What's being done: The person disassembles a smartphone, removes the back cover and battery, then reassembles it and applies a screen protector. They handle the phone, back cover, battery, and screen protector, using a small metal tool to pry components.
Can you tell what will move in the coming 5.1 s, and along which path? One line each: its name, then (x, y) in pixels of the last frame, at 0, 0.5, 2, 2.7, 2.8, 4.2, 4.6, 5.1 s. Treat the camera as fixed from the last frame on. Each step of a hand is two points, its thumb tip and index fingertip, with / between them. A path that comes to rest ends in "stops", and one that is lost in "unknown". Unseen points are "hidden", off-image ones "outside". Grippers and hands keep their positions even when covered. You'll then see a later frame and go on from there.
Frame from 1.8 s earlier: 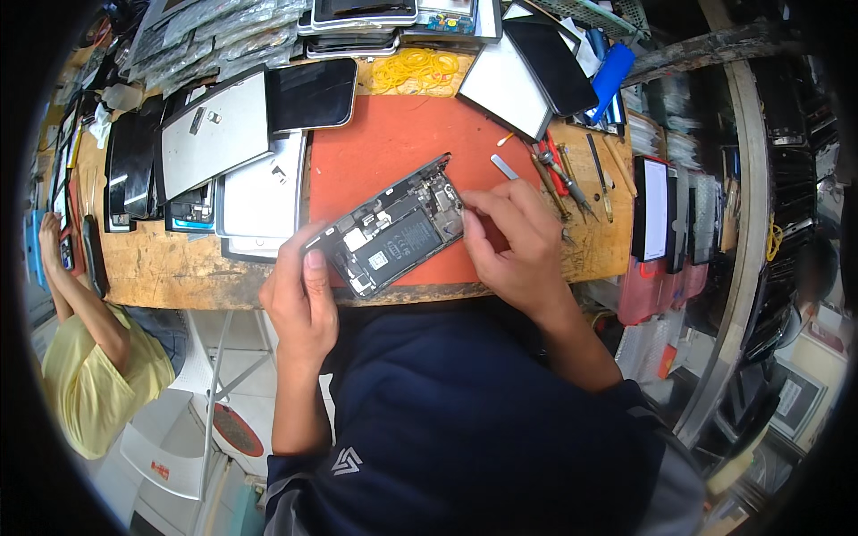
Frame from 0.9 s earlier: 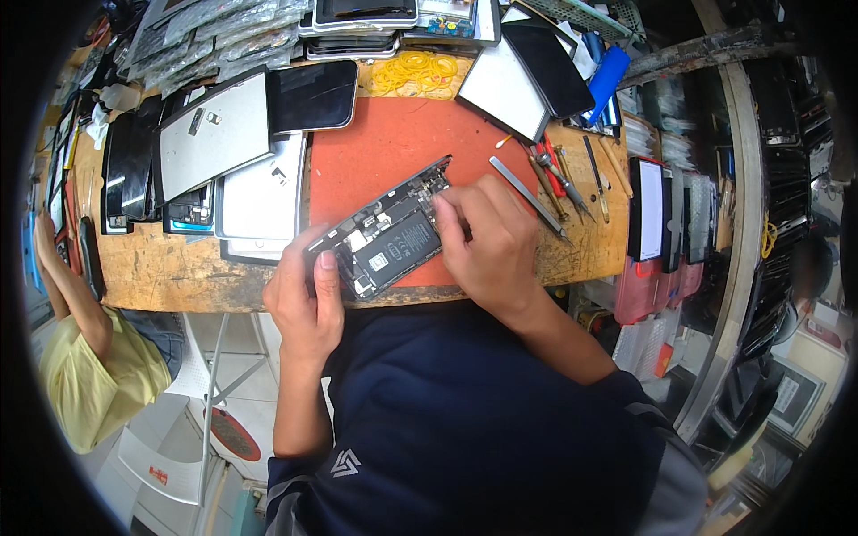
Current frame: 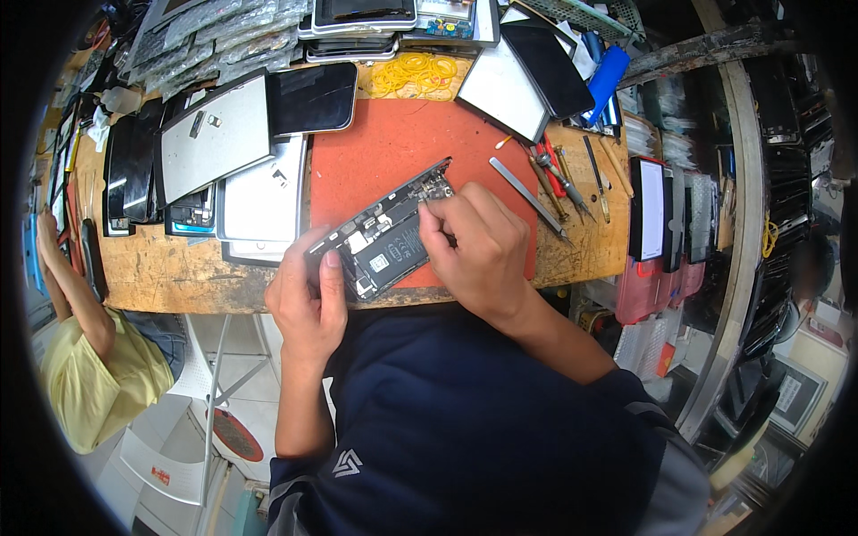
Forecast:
left hand: (328, 254)/(321, 233) (330, 253)/(323, 231) (379, 294)/(341, 231) (328, 256)/(330, 235) (329, 256)/(330, 236) (301, 284)/(308, 240) (299, 271)/(306, 236) (293, 283)/(299, 237)
right hand: (425, 216)/(443, 223) (439, 225)/(451, 234) (404, 293)/(411, 287) (408, 258)/(421, 209) (407, 256)/(422, 204) (401, 306)/(396, 289) stops

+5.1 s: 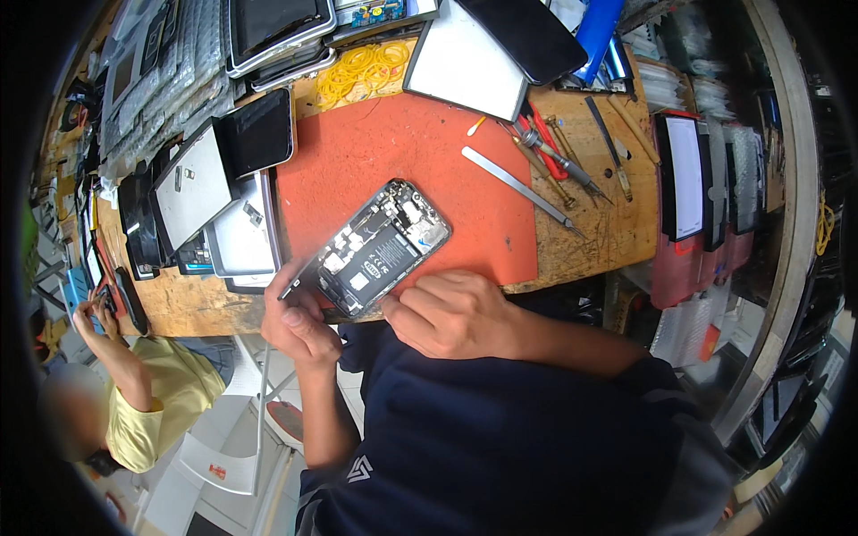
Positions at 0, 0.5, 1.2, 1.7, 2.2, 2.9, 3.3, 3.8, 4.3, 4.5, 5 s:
black smartphone with loose screen: (374, 251) (376, 256) (370, 257) (361, 270) (366, 274) (380, 245) (377, 244) (379, 242) (375, 244) stops
left hand: (282, 309)/(294, 257) (306, 311)/(304, 262) (288, 295)/(271, 266) (281, 307)/(260, 280) (297, 326)/(273, 292) (314, 272)/(303, 257) (323, 265)/(318, 255) (329, 263)/(320, 253) (321, 265)/(318, 254) stops
right hand: (401, 310)/(391, 300) (403, 315)/(395, 301) (404, 318)/(397, 309) (407, 339)/(402, 327) (408, 339)/(398, 325) (404, 277)/(403, 268) (389, 257)/(378, 248) (390, 252)/(388, 246) (400, 254)/(394, 247) (400, 253)/(400, 245) (389, 260)/(391, 250)

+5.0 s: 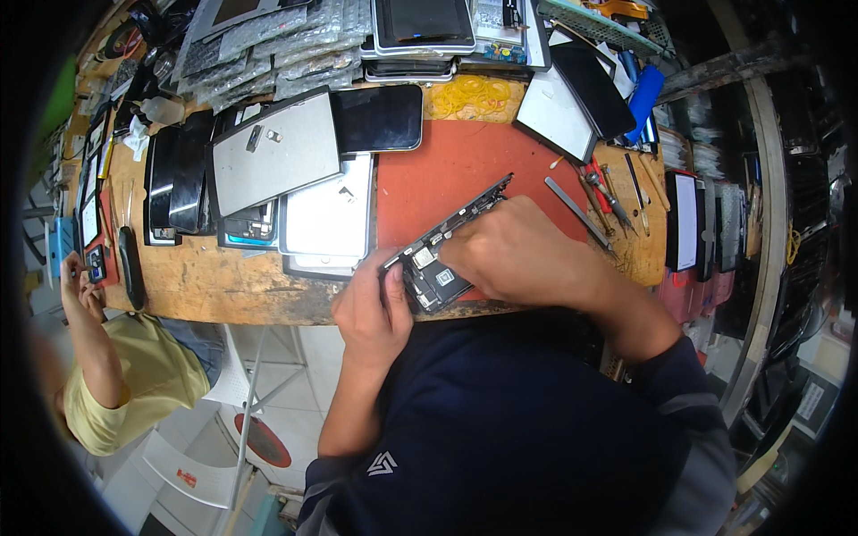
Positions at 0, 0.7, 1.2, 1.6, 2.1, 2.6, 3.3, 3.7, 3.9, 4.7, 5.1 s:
black smartphone with loose screen: (449, 251) (445, 250) (451, 258) (482, 245) (244, 131) (252, 150) (184, 174) (233, 163) (238, 164) (229, 189) (229, 189)
silver-edged smartphone with pink wallpaper: (373, 118) (373, 118) (373, 118) (373, 118) (373, 118) (373, 118) (373, 118) (353, 123) (359, 124) (520, 205) (493, 232)
gray metal-backed display panel: (276, 151) (276, 151) (276, 151) (276, 151) (276, 151) (276, 151) (211, 158) (263, 143) (270, 136) (261, 147) (261, 147)
left hand: (392, 262)/(390, 250) (386, 265)/(381, 250) (433, 311)/(399, 252) (480, 275)/(477, 207) (267, 150)/(219, 110) (288, 217)/(240, 116) (218, 217)/(175, 151) (278, 193)/(214, 154) (288, 183)/(216, 153) (374, 246)/(362, 231) (400, 258)/(391, 236)
right hand: (462, 265)/(466, 256) (471, 257)/(471, 234) (565, 216)/(567, 213) (561, 227)/(563, 222) (557, 224)/(561, 219) (559, 216)/(560, 213) (445, 169)/(445, 131) (398, 151)/(385, 88) (403, 153)/(391, 94) (535, 262)/(551, 213) (509, 274)/(516, 213)

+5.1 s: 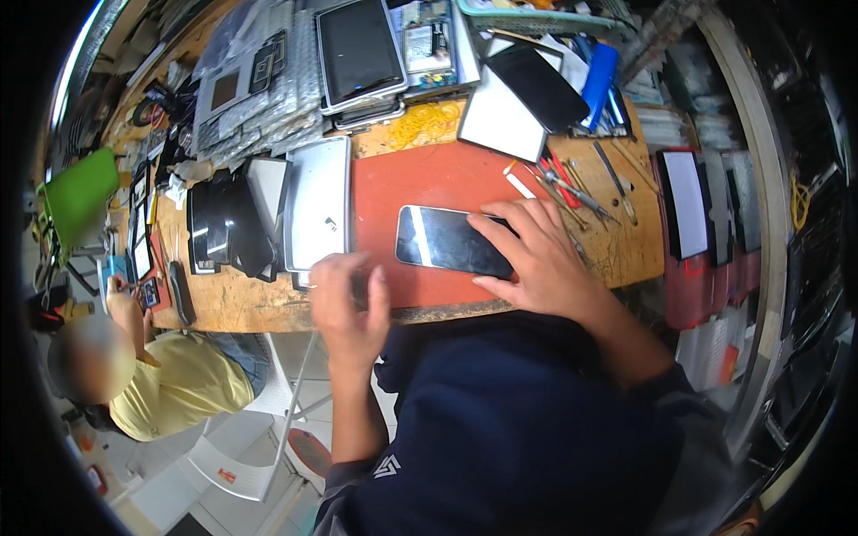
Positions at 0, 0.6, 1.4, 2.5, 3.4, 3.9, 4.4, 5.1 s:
silver-edged smartphone with pink wallpaper: (456, 241) (455, 259) (445, 269) (453, 260) (352, 195) (326, 182) stops
left hand: (381, 271)/(367, 253) (435, 301)/(410, 233) (433, 297)/(406, 223) (431, 300)/(388, 227) (349, 282)/(331, 269) (340, 277)/(331, 270) (233, 222)/(215, 202) (370, 272)/(369, 264)
right hand: (488, 279)/(479, 221) (481, 284)/(462, 217) (465, 289)/(421, 238) (502, 280)/(479, 218) (398, 215)/(375, 175) (407, 189)/(390, 150) (500, 243)/(498, 224) (533, 118)/(564, 66)

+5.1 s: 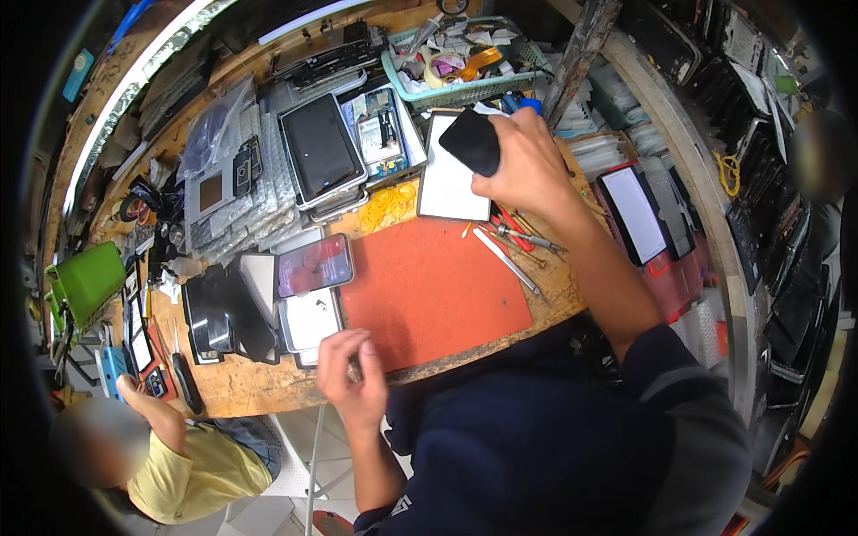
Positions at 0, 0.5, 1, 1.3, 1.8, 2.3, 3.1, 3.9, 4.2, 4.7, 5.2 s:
dark smartphone with blue wallpaper: (473, 142) (429, 319) (438, 334) (425, 316) (447, 307) (444, 301) (446, 299) (443, 310) (438, 325) (434, 330) (434, 334)
white panel with black border: (453, 172) (453, 172) (453, 172) (453, 172) (457, 165) (485, 166) (391, 135) stops
small flat metal pry tool: hidden hidden hidden hidden hidden hidden hidden hidden (490, 285) (477, 289) (474, 292)
left hand: (364, 343)/(362, 336) (371, 319)/(367, 303) (448, 359)/(437, 296) (445, 326)/(402, 276) (468, 313)/(449, 282) (480, 314)/(472, 286) (482, 310)/(469, 280) (473, 329)/(458, 280) (434, 368)/(406, 324) (433, 371)/(400, 325) (433, 378)/(387, 324)
right hand: (479, 181)/(497, 126) (465, 312)/(462, 262) (530, 241)/(535, 228) (522, 236)/(522, 226) (488, 177)/(498, 162) (521, 170)/(517, 141) (451, 103)/(453, 95) (496, 160)/(483, 138) (501, 292)/(496, 274) (477, 302)/(478, 280) (481, 304)/(479, 283)

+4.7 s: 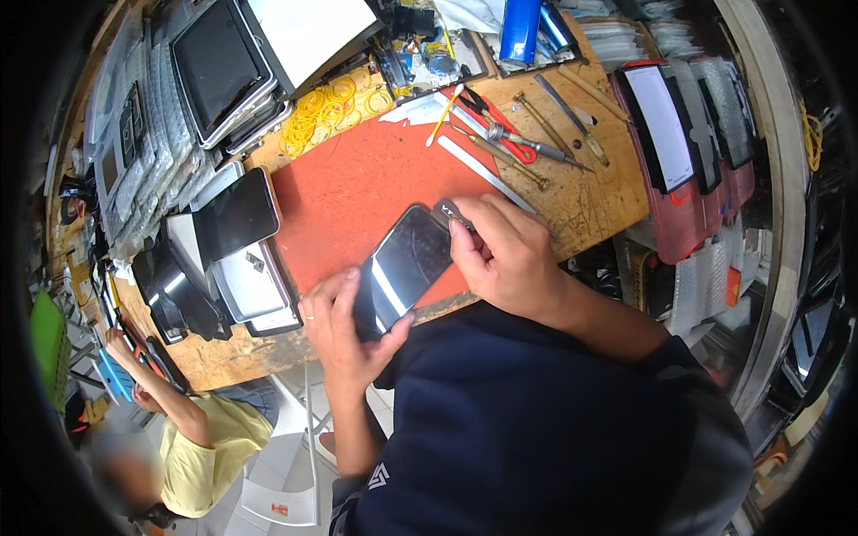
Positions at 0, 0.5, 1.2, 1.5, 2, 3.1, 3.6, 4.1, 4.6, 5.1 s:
dark smartphone with blue wallpaper: (399, 272) (400, 278) (401, 282) (401, 280) (407, 269) (384, 267) (388, 288) (402, 307) (399, 273) (414, 243)
small flat metal pry tool: (453, 216) (449, 221) (437, 230) (437, 228) (441, 225) (413, 256) (424, 304) (448, 337) (443, 281) (454, 231)
left hand: (406, 314)/(356, 270) (407, 321)/(338, 273) (417, 333)/(337, 286) (416, 328)/(338, 284) (430, 307)/(378, 244) (437, 251)/(344, 227) (460, 291)/(349, 272) (474, 310)/(369, 312) (463, 275)/(368, 266) (448, 244)/(385, 196)
right hand: (453, 232)/(453, 204) (459, 235)/(455, 209) (462, 260)/(447, 217) (458, 245)/(447, 219) (447, 240)/(443, 208) (434, 258)/(414, 247) (441, 296)/(418, 290) (459, 319)/(435, 320) (460, 276)/(440, 266) (468, 238)/(451, 215)

